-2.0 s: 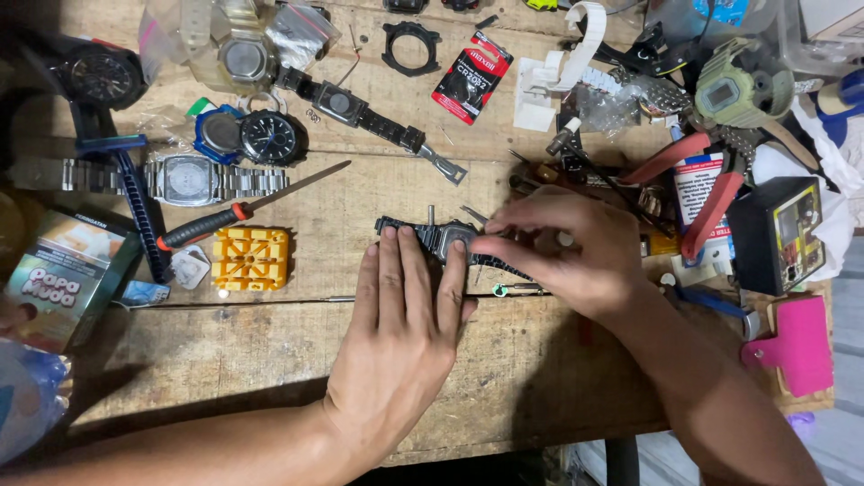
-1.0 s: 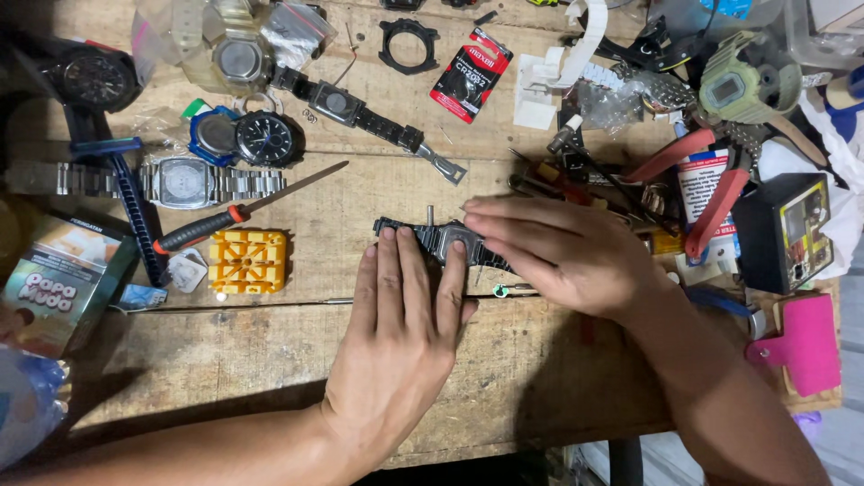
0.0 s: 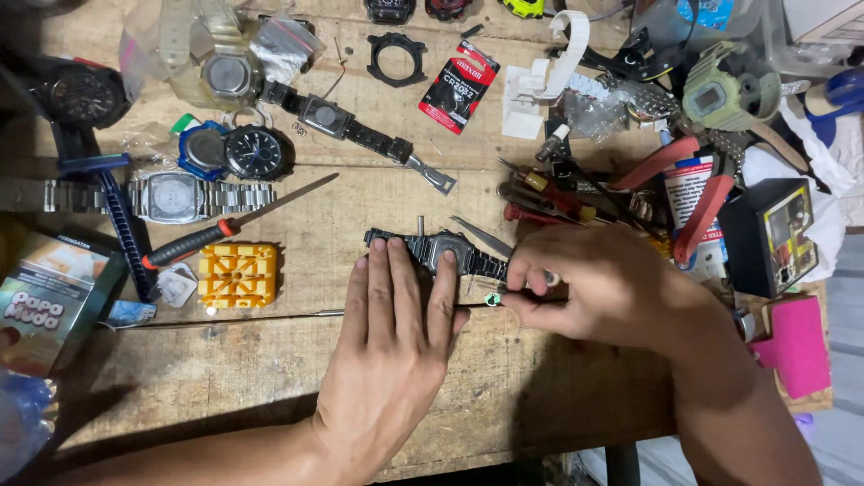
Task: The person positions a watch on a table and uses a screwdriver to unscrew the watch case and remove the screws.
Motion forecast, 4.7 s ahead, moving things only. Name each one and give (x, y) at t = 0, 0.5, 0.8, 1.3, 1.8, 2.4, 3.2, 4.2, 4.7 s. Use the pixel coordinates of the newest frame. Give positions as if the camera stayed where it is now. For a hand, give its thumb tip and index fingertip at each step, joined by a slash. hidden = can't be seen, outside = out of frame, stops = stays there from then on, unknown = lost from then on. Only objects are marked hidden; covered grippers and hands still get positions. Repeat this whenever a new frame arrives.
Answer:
small precision screwdriver: (524, 285) (539, 234) (503, 223) (498, 227) (496, 229) (496, 238) (475, 248) stops
right hand: (507, 301)/(526, 289) (512, 243)/(513, 229) (501, 247)/(495, 201) (495, 243)/(492, 207) (492, 242)/(491, 212) (486, 250)/(487, 225) (475, 260)/(481, 233) (487, 249)/(478, 226) (490, 250)/(476, 228)

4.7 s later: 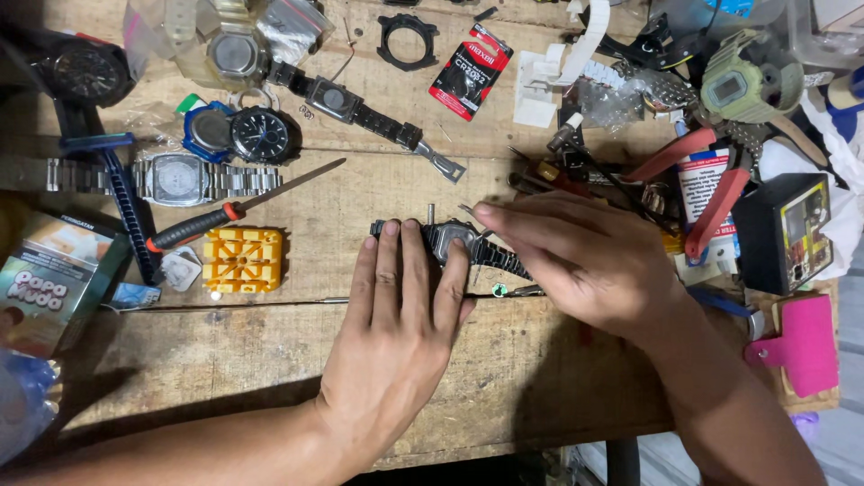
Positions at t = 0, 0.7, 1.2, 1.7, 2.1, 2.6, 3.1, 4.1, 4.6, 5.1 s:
small precision screwdriver: (489, 232) (484, 239) (517, 238) (518, 253) (520, 255) (509, 254) (499, 253) (534, 237) (556, 227) (538, 225)
left hand: (474, 302)/(457, 239) (475, 302)/(456, 239) (475, 302)/(457, 239) (474, 299)/(456, 238) (474, 300)/(456, 239) (475, 301)/(454, 237) (475, 303)/(455, 238) (472, 295)/(452, 218) (480, 312)/(474, 254) (477, 308)/(473, 254)
right hand: (501, 237)/(488, 214) (492, 254)/(487, 228) (489, 251)/(500, 230) (485, 271)/(499, 245) (482, 275)/(496, 248) (454, 264)/(530, 264) (480, 258)/(509, 249) (500, 258)/(502, 238) (528, 222)/(515, 210) (505, 233)/(512, 214)

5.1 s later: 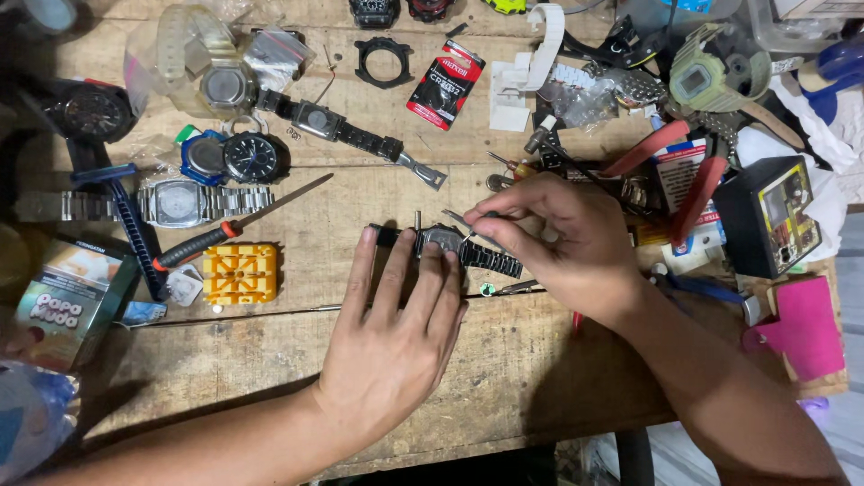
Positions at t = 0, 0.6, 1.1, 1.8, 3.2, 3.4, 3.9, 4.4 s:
small precision screwdriver: (510, 221) (506, 221) (506, 227) (471, 237) (477, 224) (481, 219) (503, 248) (514, 224)
left hand: (461, 304)/(453, 253) (446, 304)/(451, 253) (444, 308)/(451, 254) (449, 308)/(453, 255) (448, 307)/(452, 254) (444, 305)/(451, 253) (440, 308)/(452, 258) (436, 304)/(448, 254)
right hand: (481, 231)/(485, 213) (479, 228)/(488, 210) (472, 235)/(480, 219) (469, 243)/(465, 228) (479, 230)/(460, 205) (492, 221)/(469, 205) (464, 247)/(476, 239) (483, 213)/(479, 216)

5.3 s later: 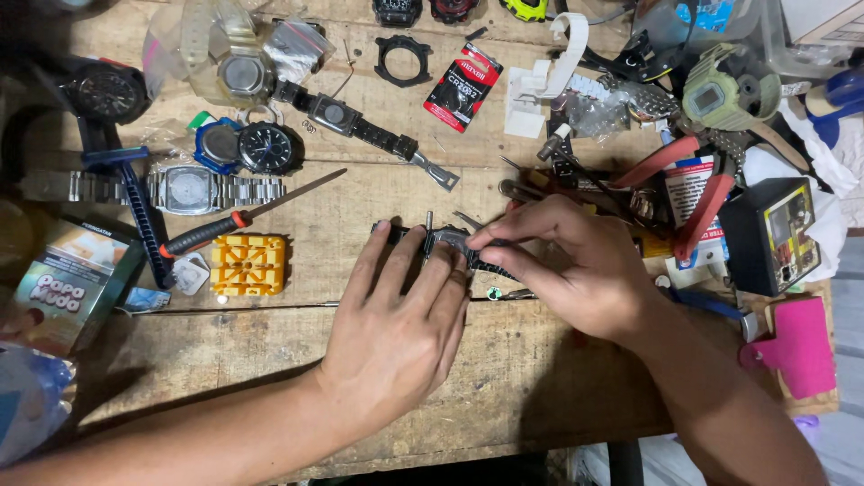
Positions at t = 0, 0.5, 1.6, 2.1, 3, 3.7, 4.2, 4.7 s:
small precision screwdriver: (509, 243) (506, 247) (508, 264) (515, 274) (466, 219) (454, 222) (472, 251) (477, 232)
left hand: (467, 307)/(460, 268) (445, 307)/(459, 260) (446, 313)/(460, 260) (445, 312)/(461, 262) (445, 315)/(457, 257) stops
right hand: (491, 253)/(492, 234) (483, 260)/(490, 241) (481, 268)/(467, 253) (477, 276)/(464, 256) (481, 221)/(474, 202) (466, 223)/(459, 206) (440, 237)/(429, 220) (452, 228)/(445, 208)

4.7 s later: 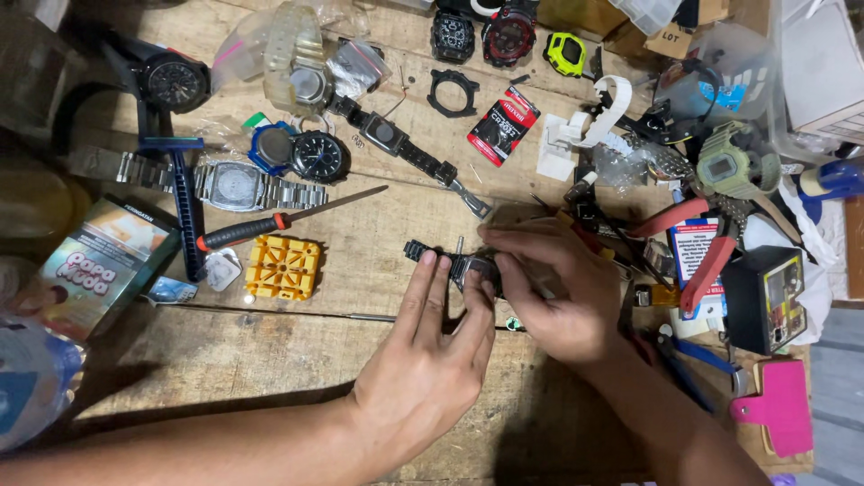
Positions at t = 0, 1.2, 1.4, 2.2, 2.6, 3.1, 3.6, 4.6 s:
small precision screwdriver: (521, 263) (514, 262) (497, 252) (505, 279) (505, 284) (514, 300) (519, 302) (528, 294)
left hand: (472, 340)/(490, 287) (476, 350)/(491, 286) (474, 350)/(488, 287) (475, 355)/(485, 289) (475, 358)/(487, 294) (474, 360)/(482, 297) (474, 354)/(481, 303) (472, 357)/(488, 300)
right hand: (496, 257)/(494, 237) (489, 255)/(497, 242) (503, 254)/(502, 237) (487, 275)/(487, 262) (480, 285)/(491, 267) (474, 299)/(479, 270) (472, 297)/(481, 275) (488, 282)/(486, 264)

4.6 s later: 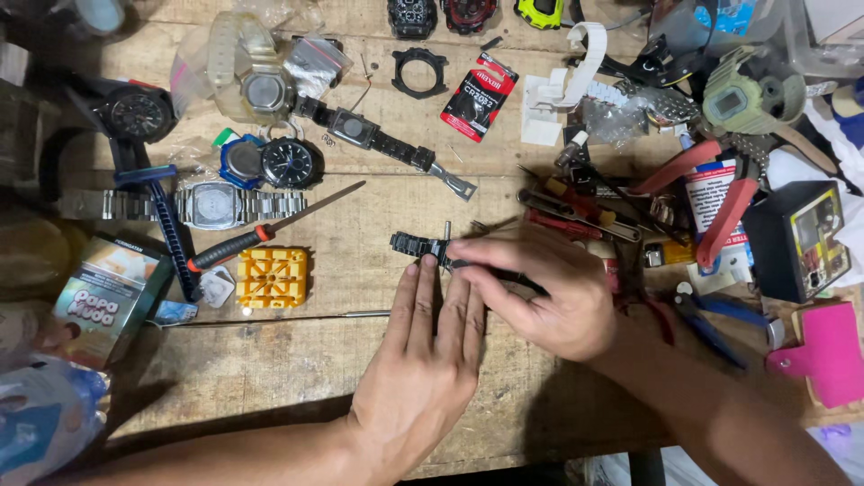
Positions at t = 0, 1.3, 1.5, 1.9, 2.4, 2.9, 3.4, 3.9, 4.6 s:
black metal-band wristwatch: (460, 257) (457, 256) (456, 256) (460, 260) (480, 268) (469, 267) (463, 254) (472, 263) (472, 266)
small precision screwdriver: (508, 275) (492, 271) (494, 267) (491, 271) (506, 275) (514, 260) (521, 245) (529, 230) (525, 238)
left hand: (468, 342)/(479, 283) (469, 342)/(482, 279) (466, 338)/(480, 275) (470, 340)/(481, 279) (469, 311)/(455, 256) (474, 304)/(443, 244) stops
right hand: (466, 268)/(459, 251) (469, 265)/(458, 248) (473, 257)/(466, 244) (463, 260)/(449, 253) (469, 269)/(466, 261) (453, 279)/(460, 268) (451, 277)/(460, 275) (493, 222)/(495, 215) (488, 230)/(486, 226)

